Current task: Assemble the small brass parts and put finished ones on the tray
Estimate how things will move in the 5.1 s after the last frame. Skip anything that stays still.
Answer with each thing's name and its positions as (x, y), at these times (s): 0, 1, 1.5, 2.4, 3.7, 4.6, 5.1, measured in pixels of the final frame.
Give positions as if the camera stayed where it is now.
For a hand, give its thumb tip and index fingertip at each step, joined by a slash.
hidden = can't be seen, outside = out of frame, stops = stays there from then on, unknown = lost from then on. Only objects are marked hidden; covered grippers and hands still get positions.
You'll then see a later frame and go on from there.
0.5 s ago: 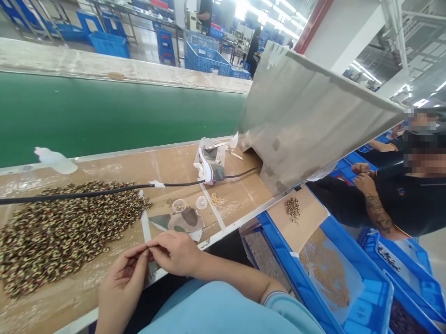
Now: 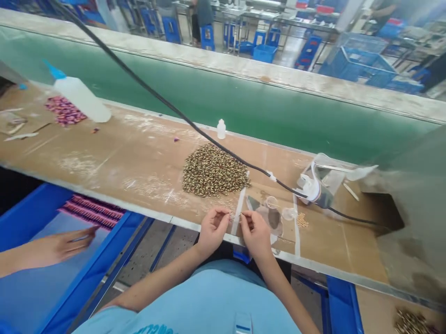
small brass part: (229, 213) (267, 223) (278, 229) (277, 228) (281, 231) stops
thin pick tool: (237, 214) (287, 239) (294, 241) (301, 226) hidden hidden hidden
left hand: (231, 216)/(229, 214) (267, 222)/(265, 222) (279, 229)/(275, 227) (279, 230)/(275, 228) (286, 233)/(280, 232) (279, 232)/(279, 233) (278, 233)/(280, 235)
right hand: (243, 217)/(240, 216) (294, 245)/(293, 239) (305, 239)/(302, 240) (302, 228)/(299, 230) (285, 234)/(282, 233) stops

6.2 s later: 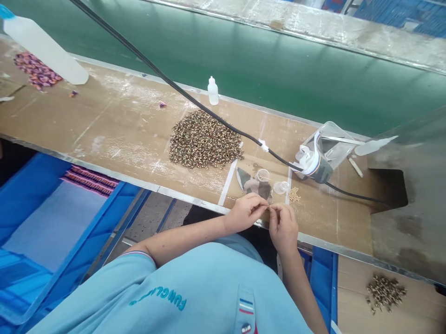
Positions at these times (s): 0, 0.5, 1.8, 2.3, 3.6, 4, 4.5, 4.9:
small brass part: (268, 206) (268, 201) (252, 192) (255, 196) (260, 200) stops
thin pick tool: hidden (271, 199) (261, 206) (260, 203) hidden hidden hidden hidden
left hand: (265, 206)/(269, 209) (263, 203)/(270, 201) (254, 192)/(252, 191) (258, 199)/(256, 197) (262, 201)/(260, 202) (260, 201)/(260, 203) stops
right hand: (272, 209)/(268, 210) (275, 203)/(273, 205) (264, 212)/(262, 212) (263, 207)/(261, 208) stops

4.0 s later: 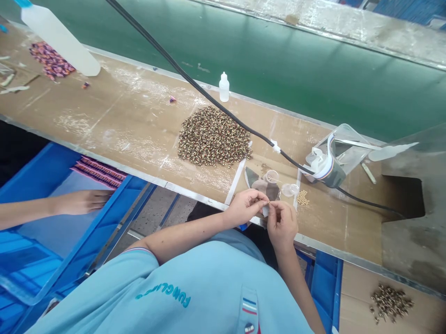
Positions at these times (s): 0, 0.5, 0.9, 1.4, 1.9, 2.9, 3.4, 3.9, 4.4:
thin pick tool: hidden hidden hidden hidden (277, 203) (293, 201) (297, 192) (294, 190) (293, 190)
right hand: (271, 206)/(268, 205) (271, 208)/(267, 206) (272, 207)/(268, 207) (275, 206)/(271, 207) (282, 206)/(279, 208) (298, 205)/(296, 206) (303, 192)/(301, 195) (299, 189)/(299, 192) (298, 189)/(299, 193)

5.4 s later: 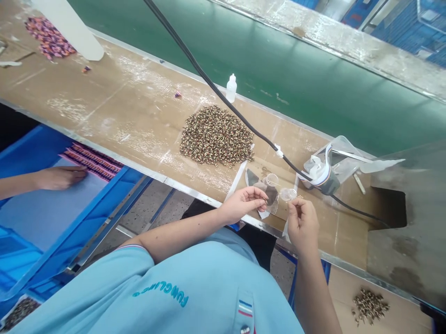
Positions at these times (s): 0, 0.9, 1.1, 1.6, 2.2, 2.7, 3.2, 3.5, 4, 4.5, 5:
small brass part: (266, 200) (268, 205) (268, 205) (267, 204) (267, 206) (266, 206) (267, 206) (267, 205) (266, 210) (266, 212) (310, 217)
thin pick tool: (284, 200) (274, 206) (273, 206) (271, 205) hidden hidden hidden hidden hidden hidden hidden
left hand: (270, 202)/(265, 199) (269, 204)/(264, 203) (270, 205)/(264, 201) (270, 205)/(263, 202) (271, 206)/(263, 203) (271, 206)/(262, 203) (270, 207)/(262, 204) (270, 206)/(262, 203) (271, 210)/(264, 207) (270, 211)/(264, 210) (271, 215)/(267, 210)
right hand: (291, 205)/(289, 206) (279, 207)/(277, 209) (278, 207)/(276, 209) (274, 207)/(271, 209) (271, 207)/(268, 210) (270, 207)/(267, 209) (272, 211)/(267, 208) (269, 218)/(268, 206) (268, 214)/(268, 210) (268, 217)/(266, 214) (313, 218)/(312, 222)

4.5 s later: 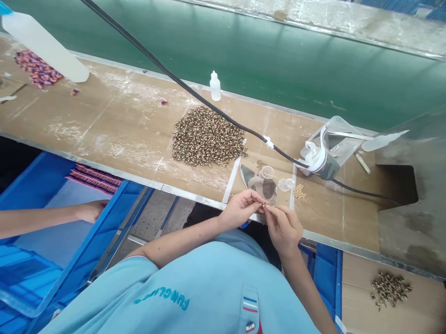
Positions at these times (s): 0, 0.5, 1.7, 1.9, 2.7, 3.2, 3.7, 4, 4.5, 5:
small brass part: (263, 206) (313, 205) (326, 205) stops
left hand: (268, 204)/(262, 204) (270, 208)/(266, 204) (271, 207)/(267, 206) (271, 207)/(266, 206) (270, 207)/(266, 206) (271, 203)/(269, 204) (270, 202)/(269, 205) (271, 204)/(269, 205) (269, 205)/(270, 206) (264, 207)/(271, 209)
right hand: (267, 211)/(265, 207) (316, 205)/(315, 209) (294, 200)/(292, 200) (298, 201)/(296, 202) (298, 200)/(297, 202) (269, 202)/(268, 202) (269, 207)/(265, 201) (270, 206)/(268, 203) (270, 208)/(266, 204) (271, 208)/(268, 208)

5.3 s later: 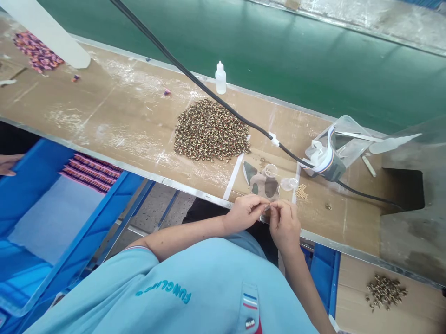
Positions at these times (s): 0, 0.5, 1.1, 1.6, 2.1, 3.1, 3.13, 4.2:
thin pick tool: hidden hidden hidden (273, 203) (288, 199) (293, 183) (293, 183) (277, 195)
small brass part: hidden hidden hidden hidden (229, 159) (255, 190) (255, 190) (263, 194)
left hand: (266, 205)/(272, 207) (266, 204)/(273, 205) (266, 204)/(270, 207) (266, 206)/(271, 205) (227, 162)/(231, 161) (253, 191)/(256, 192) (253, 191)/(256, 192) (266, 195)/(261, 194)
right hand: (273, 207)/(269, 207) (273, 205)/(270, 206) (273, 205)/(270, 206) (277, 204)/(274, 206) (290, 202)/(289, 202) (298, 183)/(300, 188) (297, 183)/(300, 188) (283, 196)/(282, 200)

